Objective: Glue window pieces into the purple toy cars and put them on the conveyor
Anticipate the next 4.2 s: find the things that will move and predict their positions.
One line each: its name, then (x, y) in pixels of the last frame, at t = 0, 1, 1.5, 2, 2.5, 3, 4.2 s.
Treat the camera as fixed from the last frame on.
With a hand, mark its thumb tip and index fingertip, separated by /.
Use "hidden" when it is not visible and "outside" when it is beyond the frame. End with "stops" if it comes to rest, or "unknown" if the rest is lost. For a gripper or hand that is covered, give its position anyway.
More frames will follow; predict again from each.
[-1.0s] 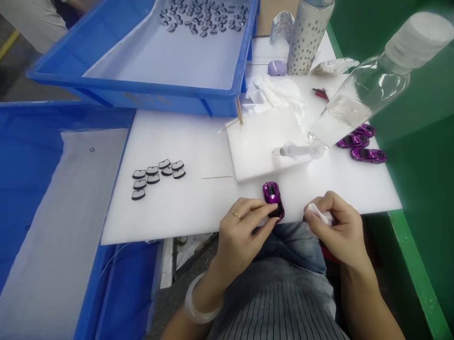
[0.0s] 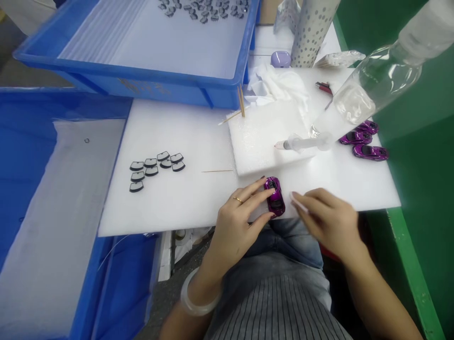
purple toy car: (275, 195) outside stops
purple toy car: (370, 152) (376, 149) (284, 190) (285, 197) (285, 194) (286, 193) (284, 197)
white wiping cloth: (299, 203) (339, 168) (339, 168) (339, 168) (339, 168) (339, 168) hidden
glue syringe: (304, 144) (304, 144) (304, 144) (397, 205) (360, 187) (362, 197) (307, 148)
left hand: (270, 208)/(275, 189) (276, 213)/(279, 196) (272, 220)/(288, 202) (291, 210)/(291, 185) (296, 208)/(289, 182) (296, 208)/(288, 182) (296, 213)/(290, 186)
right hand: (302, 200)/(295, 190) (378, 164)/(395, 140) (292, 172)/(295, 154) unknown

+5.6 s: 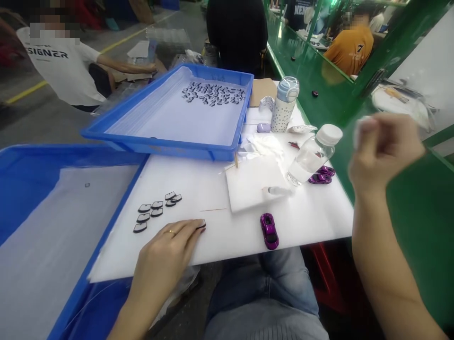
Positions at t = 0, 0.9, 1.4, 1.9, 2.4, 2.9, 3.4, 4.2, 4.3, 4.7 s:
white wiping cloth: (362, 130) (356, 183) (333, 134) (285, 246) (317, 234) (261, 239) (272, 239) (291, 234) (289, 236) (286, 235)
clear plastic bottle with white cap: (312, 156) (383, 152) (311, 158) (312, 151) stops
black-edged window piece: (202, 227) (243, 238) (250, 237) (254, 237) (259, 237) (254, 240) (263, 239) (272, 237) (272, 237) (271, 233)
left hand: (200, 231)/(205, 226) (241, 241)/(245, 230) (246, 243)/(249, 233) (287, 264)/(291, 253) (255, 236)/(263, 229) (258, 240)/(262, 232) (260, 243)/(265, 236) (272, 240)/(274, 232) (272, 241)/(273, 231) (264, 236)/(269, 225)
right hand: (376, 122)/(358, 133) (365, 169)/(367, 165) (330, 136)/(333, 128) (296, 226)/(293, 240) (325, 219)/(321, 235) (268, 245)/(263, 241) (272, 246)/(267, 243) (283, 233)/(284, 233) (281, 235)/(282, 235) (280, 236)/(281, 238)

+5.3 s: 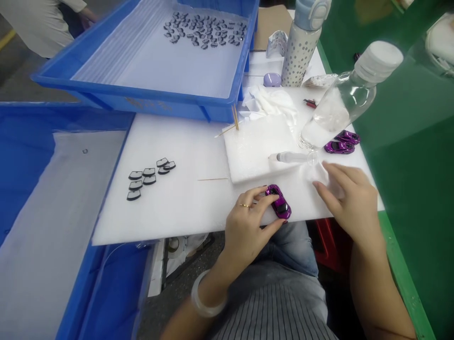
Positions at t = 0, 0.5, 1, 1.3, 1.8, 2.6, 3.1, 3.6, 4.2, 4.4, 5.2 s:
purple toy car: (278, 201) (399, 210) outside stops
purple toy car: (339, 147) (339, 147) (344, 148) (291, 208) (273, 212) (275, 216) (275, 216) (275, 215) (277, 216) stops
white wiping cloth: (319, 177) (316, 165) (316, 165) (316, 165) (316, 165) (316, 165) (316, 165) (316, 165) (316, 165) (316, 165) (333, 168)
glue syringe: (294, 157) (294, 157) (294, 157) (294, 157) (293, 163) (342, 201) (340, 204) (341, 207) (344, 239) (335, 238) (283, 162)
left hand: (278, 217)/(277, 199) (282, 217)/(278, 198) (283, 218)/(282, 199) (287, 223)/(276, 190) (275, 224)/(274, 193) (277, 225)/(277, 200) (280, 226)/(277, 199) (281, 226)/(277, 199) (282, 225)/(276, 200) (282, 225)/(277, 200) (277, 223)/(278, 198)
right hand: (313, 190)/(317, 179) (386, 213)/(404, 205) (329, 150)/(355, 143) (298, 219)/(303, 178) (281, 167)/(284, 159) (408, 195)/(331, 220) (388, 194)/(326, 221) (393, 202)/(323, 224) (422, 277)/(326, 248) (391, 267)/(320, 249) (348, 149)/(337, 150)

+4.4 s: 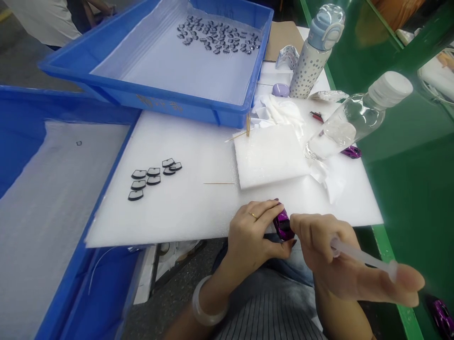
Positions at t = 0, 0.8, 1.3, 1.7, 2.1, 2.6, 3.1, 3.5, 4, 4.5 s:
purple toy car: (283, 224) (284, 221) (276, 205) stops
white wiping cloth: (328, 178) (341, 180) (318, 205) (303, 241) (338, 182) (393, 93) (378, 157) (399, 97) (322, 207) (278, 211)
glue syringe: (349, 250) (299, 172) stops
clear plastic bottle with white cap: (353, 120) (353, 120) (353, 120) (353, 120) (353, 120) (347, 130) (409, 130) (347, 133) (352, 123) (352, 123)
black-edged window piece: (175, 166) (175, 166) (175, 166) (175, 166) (174, 166) (192, 184) (209, 200) (219, 195) (270, 218) (268, 219)
left hand: (289, 233)/(284, 207) (283, 230)/(285, 206) (298, 228)/(297, 206) (315, 230)/(300, 236) (176, 173)/(179, 168) (174, 162)/(179, 166) (204, 203)/(210, 198) (224, 203)/(223, 194) (268, 223)/(274, 212) (268, 225)/(271, 213)
right hand: (420, 284)/(333, 260) (357, 163)/(345, 162) (336, 199)/(333, 205) (316, 221)/(312, 236) unknown

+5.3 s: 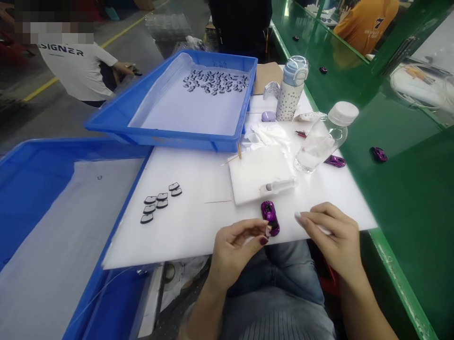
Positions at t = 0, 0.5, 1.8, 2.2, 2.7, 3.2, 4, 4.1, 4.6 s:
purple toy car: (270, 217) (270, 217) (390, 235) (400, 252) (428, 296) stops
purple toy car: (379, 154) (379, 154) (379, 154) (397, 171) (268, 227) (260, 234) (259, 227) stops
white wiping cloth: (306, 221) (289, 226) (314, 199) stops
glue syringe: (277, 186) (277, 186) (277, 186) (277, 186) (277, 186) (311, 173) (320, 220) stops
left hand: (268, 234)/(268, 222) (266, 223)/(272, 213) (275, 231)/(270, 216) (274, 229)/(272, 218) (265, 234)/(267, 212) (267, 250)/(274, 221) (276, 240)/(273, 217) stops
right hand: (301, 222)/(297, 220) (282, 223)/(279, 221) (380, 237)/(397, 231) (391, 177)/(405, 174) (276, 231)/(266, 221) (290, 191)/(284, 185) (367, 210)/(313, 236) (363, 210)/(313, 237) (364, 212)/(312, 238)

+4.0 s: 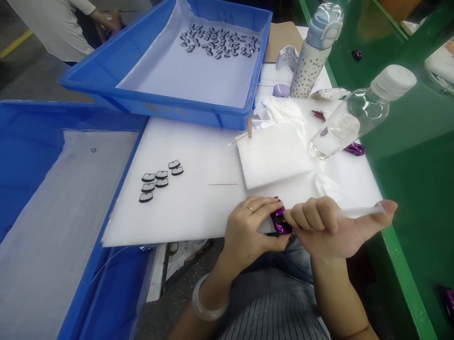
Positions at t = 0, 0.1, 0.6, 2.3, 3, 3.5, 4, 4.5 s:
purple toy car: (281, 220) (280, 220) (280, 218) (281, 221) (277, 207) stops
white wiping cloth: (326, 184) (326, 184) (326, 184) hidden (325, 192) (346, 195) (328, 208) (299, 229)
glue syringe: (344, 213) (343, 213) (343, 216) (333, 174) (295, 168) stops
black-edged window piece: (177, 171) (177, 171) (177, 171) (177, 171) (177, 171) (178, 171) (182, 185) (285, 228)
left hand: (286, 229)/(285, 205) (286, 229)/(285, 205) (287, 229)/(285, 205) (288, 236)/(283, 208) (250, 221)/(255, 214) (177, 173)/(182, 168) (181, 187)/(184, 179) (289, 232)/(292, 214)
right hand: (412, 207)/(333, 230) (407, 207)/(333, 231) (409, 210)/(333, 232) (324, 164)/(295, 185) (332, 177)/(331, 178) (361, 178)/(357, 189) unknown

